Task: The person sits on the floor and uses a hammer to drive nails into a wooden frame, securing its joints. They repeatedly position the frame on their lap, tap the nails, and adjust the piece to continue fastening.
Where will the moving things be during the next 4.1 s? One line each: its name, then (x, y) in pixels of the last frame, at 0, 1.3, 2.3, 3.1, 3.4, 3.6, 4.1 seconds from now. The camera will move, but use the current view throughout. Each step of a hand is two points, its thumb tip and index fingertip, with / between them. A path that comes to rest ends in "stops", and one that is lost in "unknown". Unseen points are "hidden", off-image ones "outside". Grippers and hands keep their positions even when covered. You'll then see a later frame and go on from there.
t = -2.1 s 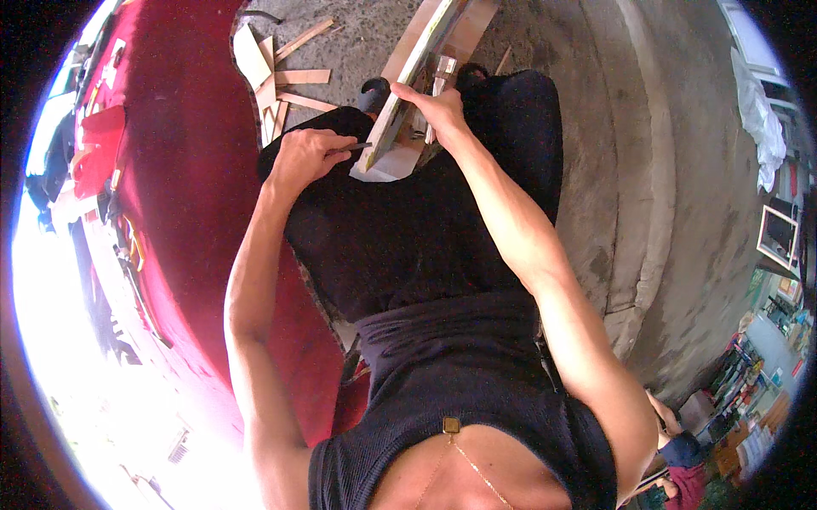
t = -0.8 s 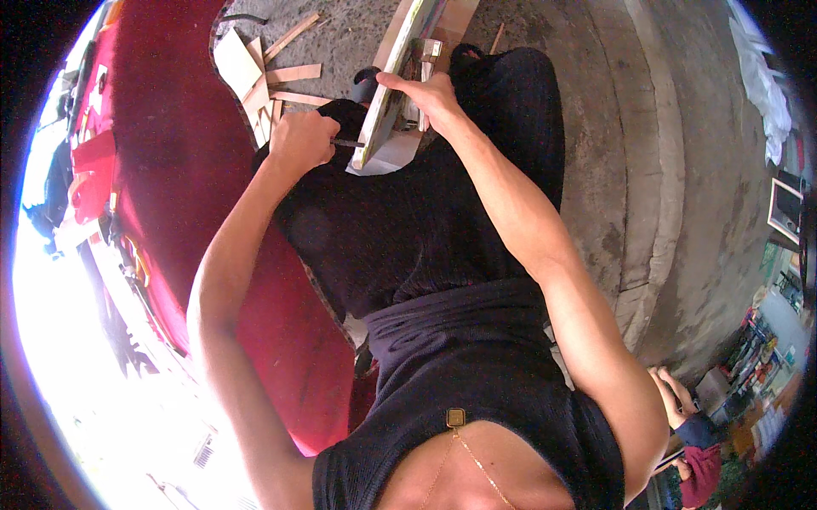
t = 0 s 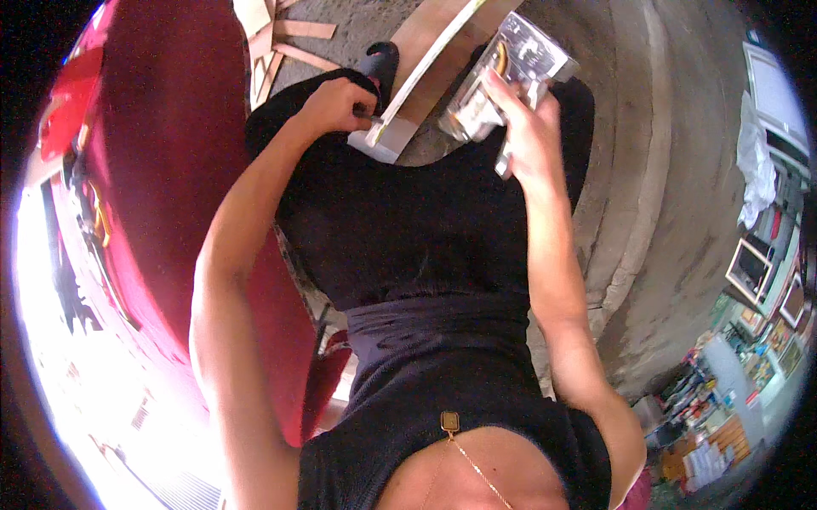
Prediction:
wooden frame with canvas: (431, 57) (445, 53) (455, 36) (453, 33) (452, 33) (443, 39) (439, 53)
chrome staple gun: (508, 76) (427, 153) (435, 146) (450, 130) (499, 60) (480, 71) (473, 71)
dark metal pliers: (366, 117) (396, 116) (397, 112) (397, 112) (395, 110) (392, 112) (369, 120)
left hand: (364, 125)/(361, 115) (384, 131)/(383, 114) (386, 125)/(383, 112) (388, 127)/(385, 111) (386, 125)/(386, 110) (384, 125)/(381, 111) (355, 125)/(354, 110)
right hand: (482, 75)/(493, 97) (423, 178)/(448, 176) (424, 169)/(454, 170) (417, 150)/(449, 143) (444, 70)/(480, 53) (427, 83)/(475, 65) (419, 86)/(466, 71)

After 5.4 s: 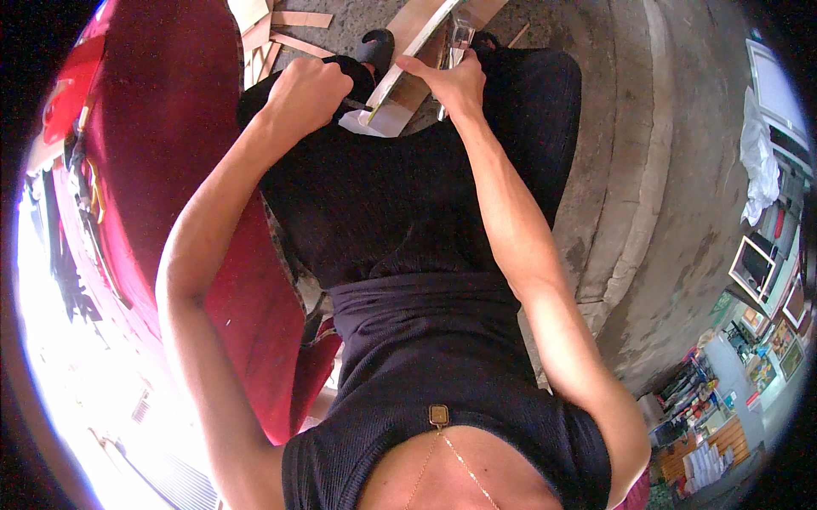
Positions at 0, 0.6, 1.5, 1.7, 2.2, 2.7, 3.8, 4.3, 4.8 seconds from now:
wooden frame with canvas: (419, 45) (418, 46) (418, 49) (427, 54) (426, 46) (428, 38) (433, 29) (443, 22) (444, 14)
chrome staple gun: (458, 48) (459, 51) (463, 50) (480, 44) (403, 139) (407, 133) (413, 130) (424, 126) (427, 122)
dark metal pliers: (357, 105) (357, 108) (361, 108) (370, 112) (375, 104) (382, 104) (385, 103) (388, 101) (393, 96)
left hand: (325, 97)/(328, 93) (335, 110)/(330, 98) (358, 118)/(355, 106) (366, 122)/(366, 112) (368, 116)/(370, 104) (373, 117)/(368, 102) (376, 119)/(373, 104) (379, 116)/(376, 101) (386, 115)/(380, 102)
right hand: (401, 64)/(451, 50) (404, 65)/(449, 51) (407, 65)/(447, 48) (439, 37)/(457, 25) (404, 164)/(431, 152) (405, 154)/(436, 149) (405, 153)/(436, 148) (410, 148)/(438, 145) (411, 147)/(438, 143)

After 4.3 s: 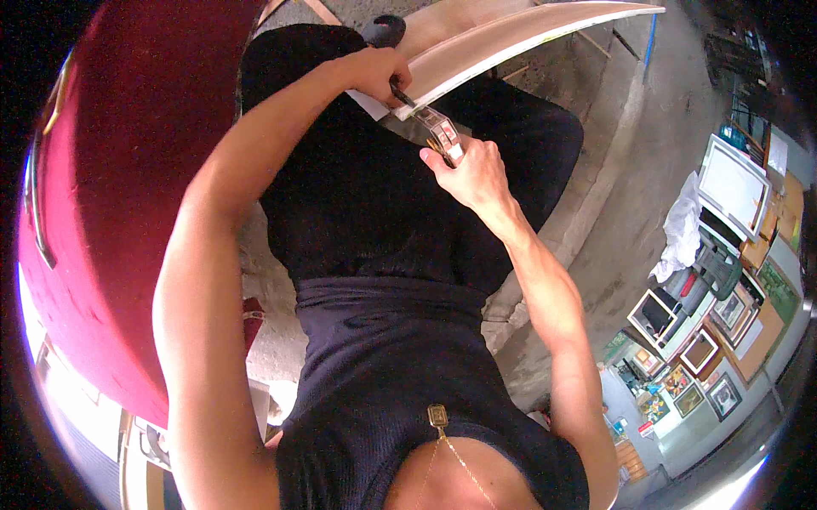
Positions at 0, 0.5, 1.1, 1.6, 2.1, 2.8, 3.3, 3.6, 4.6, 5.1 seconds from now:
chrome staple gun: (443, 136) (449, 135) (457, 142) (458, 139) (529, 157) (558, 125) (524, 93) (522, 94) (509, 96) (509, 98)
dark metal pliers: (402, 94) (411, 92) (421, 102) (429, 105) (423, 98) (407, 106) (411, 115) (412, 117) (410, 104) (410, 104)
left hand: (387, 106)/(390, 90) (396, 108)/(394, 92) (405, 109)/(406, 93) (414, 115)/(411, 98) (408, 106)/(403, 91) (394, 117)/(396, 98) (398, 122)/(400, 105) (399, 122)/(403, 104) (399, 114)/(395, 97) (399, 113)/(400, 97)
right hand: (425, 153)/(446, 158) (428, 152)/(448, 157) (434, 163)/(454, 161) (439, 160)/(461, 167) (505, 169)/(515, 157) (559, 115)/(545, 126) (516, 79)/(518, 100) (501, 86)/(515, 100) (496, 89)/(497, 105) (484, 101)/(508, 121)

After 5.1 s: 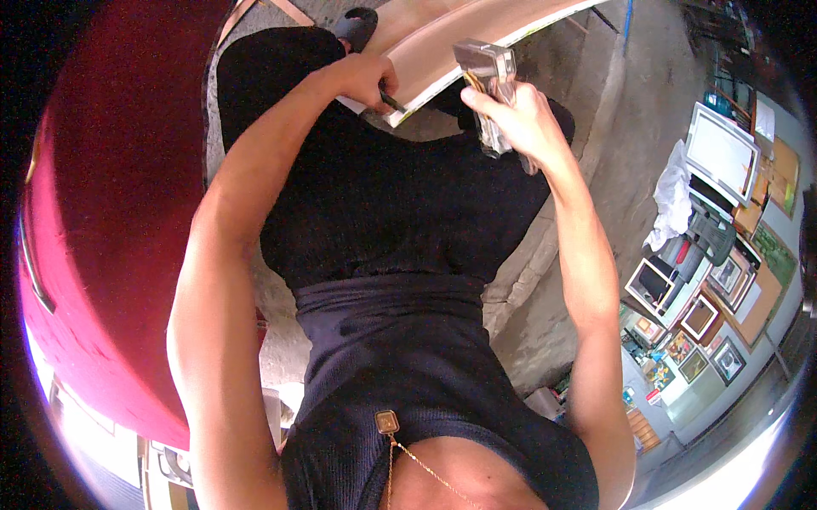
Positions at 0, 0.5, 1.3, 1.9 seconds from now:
chrome staple gun: (490, 89) (438, 144) (435, 141) (434, 137)
right hand: (465, 96)/(491, 112) (433, 166)/(458, 168) (426, 161)/(453, 167) (426, 161)/(450, 161)

